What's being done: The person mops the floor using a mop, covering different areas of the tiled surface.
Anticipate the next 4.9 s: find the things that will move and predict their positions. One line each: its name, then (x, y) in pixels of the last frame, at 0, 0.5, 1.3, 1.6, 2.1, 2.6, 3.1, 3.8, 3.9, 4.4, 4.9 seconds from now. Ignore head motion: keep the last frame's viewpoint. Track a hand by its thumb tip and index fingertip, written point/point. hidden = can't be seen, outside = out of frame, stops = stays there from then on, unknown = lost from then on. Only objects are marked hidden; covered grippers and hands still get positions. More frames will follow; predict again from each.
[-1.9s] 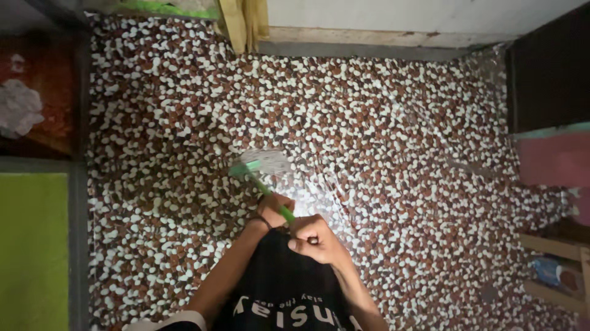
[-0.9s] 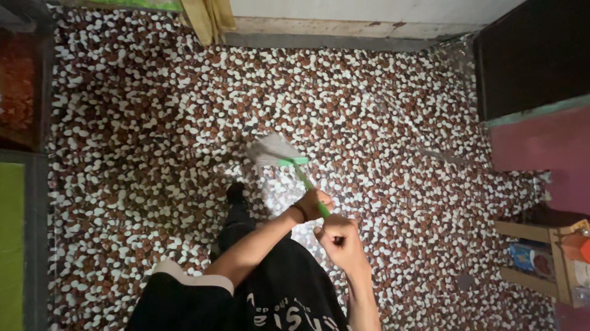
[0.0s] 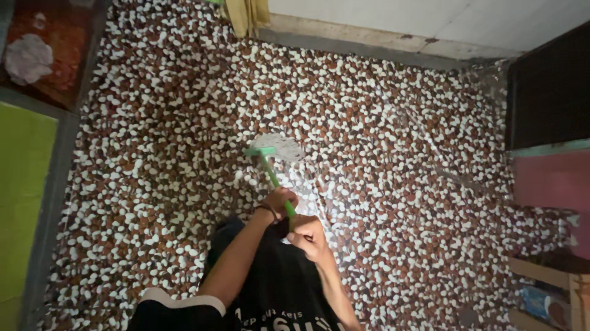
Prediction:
green-handled string mop: (271, 173) (241, 174) (308, 185) (345, 211) (312, 198) (247, 190) (224, 197) (284, 215) (315, 227) (353, 249) (298, 234)
left hand: (295, 206)/(292, 206) (276, 202)/(273, 201) (344, 215)/(334, 217) (357, 238)/(348, 237) (324, 228)/(322, 225) (285, 211)/(279, 212) (261, 223)/(253, 226) (318, 236)/(306, 241) (340, 246)/(328, 249) (354, 274)/(346, 272) (326, 263)/(321, 263)
right hand: (291, 236)/(309, 241) (278, 225)/(294, 232) (346, 239)/(354, 252) (338, 254)/(346, 268) (308, 252)/(323, 262) (267, 247)/(285, 256) (238, 268)/(256, 274) (302, 285)/(314, 295) (319, 294)/(331, 304) (332, 309)/(342, 319) (328, 316)/(348, 325)

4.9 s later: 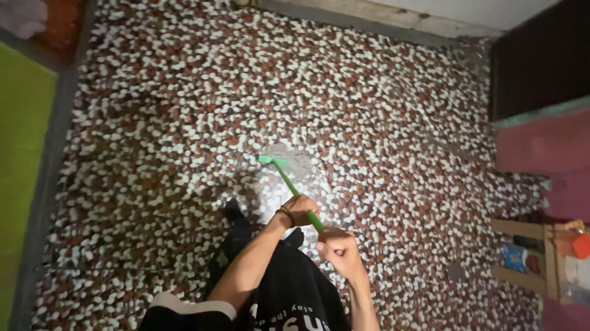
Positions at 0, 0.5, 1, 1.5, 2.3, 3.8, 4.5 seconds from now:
green-handled string mop: (287, 181) (223, 174) (253, 181) (320, 204) (260, 204) (278, 209) (266, 205)
left hand: (314, 216)/(310, 216) (264, 203)/(262, 204) (289, 207)/(277, 211) (328, 237)/(318, 235) (290, 233)/(291, 230) (307, 234)/(300, 235) (297, 234)/(291, 234)
right hand: (317, 245)/(337, 254) (250, 231)/(271, 236) (267, 240)/(287, 251) (303, 253)/(320, 270) (293, 263)/(317, 266) (293, 281)/(317, 282) (295, 276)/(312, 288)

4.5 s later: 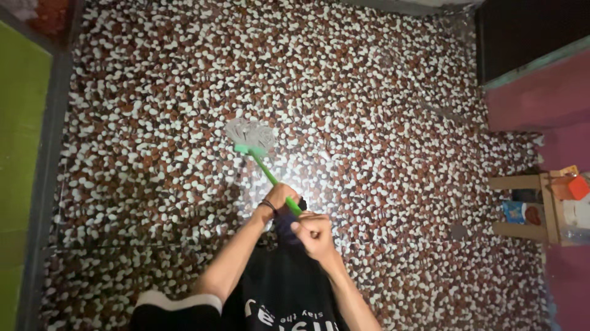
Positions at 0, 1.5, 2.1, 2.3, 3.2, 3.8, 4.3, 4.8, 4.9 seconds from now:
green-handled string mop: (264, 168) (261, 158) (280, 166) (280, 148) (293, 117) (295, 157) (272, 148) (262, 154) (261, 157)
left hand: (295, 202)/(289, 203) (292, 193)/(277, 196) (305, 201)/(293, 206) (294, 193)/(290, 194) (321, 154)/(310, 155) (311, 193)/(311, 191) (280, 194)/(279, 193) (269, 203)/(259, 200) (266, 205)/(255, 203)
right hand: (294, 224)/(311, 235) (270, 201)/(287, 216) (285, 218)/(309, 229) (281, 212)/(303, 223) (325, 143)/(329, 159) (304, 168)/(316, 185) (262, 190)/(278, 204) (232, 200)/(240, 217) (228, 208)/(233, 223)

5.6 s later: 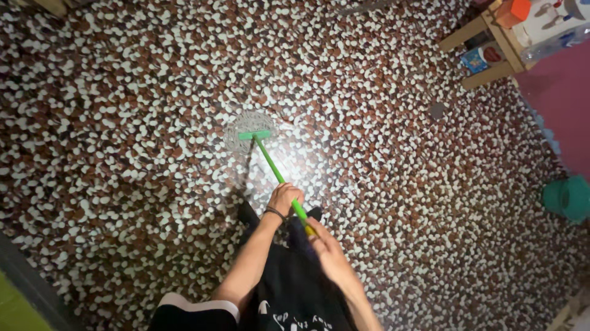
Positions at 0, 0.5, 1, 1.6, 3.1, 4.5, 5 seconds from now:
green-handled string mop: (271, 164) (272, 158) (267, 142) (299, 168) (230, 205) (323, 165) (253, 190)
left hand: (301, 199)/(298, 201) (294, 194)/(295, 197) (298, 178)/(291, 177) (328, 191)/(324, 195) (279, 202)/(276, 206) (366, 176)/(359, 180) (305, 189)/(300, 194)
right hand: (313, 236)/(307, 220) (307, 224)/(303, 215) (308, 207)/(302, 197) (345, 220)/(343, 218) (296, 220)/(295, 224) (396, 205)/(401, 216) (337, 205)/(345, 213)

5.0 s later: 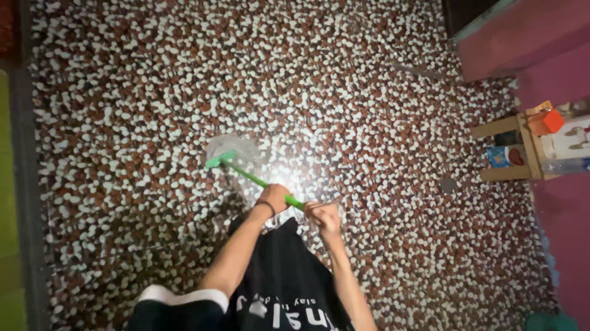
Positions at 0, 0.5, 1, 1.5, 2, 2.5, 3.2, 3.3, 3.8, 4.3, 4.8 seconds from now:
green-handled string mop: (248, 176) (231, 175) (229, 169) (286, 168) (321, 169) (264, 187) (238, 199) (250, 199) (295, 200) (266, 218) (232, 222)
left hand: (293, 201)/(286, 204) (265, 203)/(254, 184) (261, 193)/(252, 183) (308, 182)/(303, 175) (330, 189)/(331, 189) (291, 203)/(290, 200) (273, 208)/(273, 204) (285, 207)/(282, 206) (324, 222)/(322, 218) (292, 241)/(292, 236) (274, 228)/(267, 232)
right hand: (317, 213)/(321, 226) (274, 214)/(280, 222) (239, 219)/(255, 222) (303, 207)/(317, 214) (335, 219)/(348, 221) (308, 232)/(324, 232) (290, 234)/(305, 237) (296, 233)/(302, 235) (320, 244)/(329, 257) (288, 276)/(308, 279) (278, 265)/(292, 270)

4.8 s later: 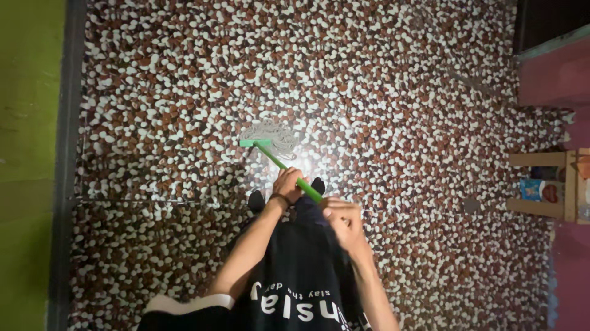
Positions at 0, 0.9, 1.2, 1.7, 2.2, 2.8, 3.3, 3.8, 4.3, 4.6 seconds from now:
green-handled string mop: (275, 160) (349, 120) (363, 105) (360, 160) (348, 120) (333, 146) (316, 125) (310, 117) (320, 141) (312, 122)
left hand: (309, 178)/(301, 181) (358, 155)/(353, 156) (373, 144)/(364, 145) (383, 179)/(377, 183) (348, 157)/(350, 158) (353, 174)/(351, 171) (329, 161)/(323, 164) (319, 157)/(311, 157) (333, 173)/(326, 172) (320, 158)/(310, 159)
right hand: (325, 210)/(335, 219) (380, 178)/(379, 192) (402, 165)/(403, 182) (424, 162)/(427, 187) (370, 184)/(379, 196) (376, 162)/(370, 182) (333, 175)/(339, 191) (319, 176)/(328, 192) (337, 177)/(349, 195) (315, 179)/(330, 190)

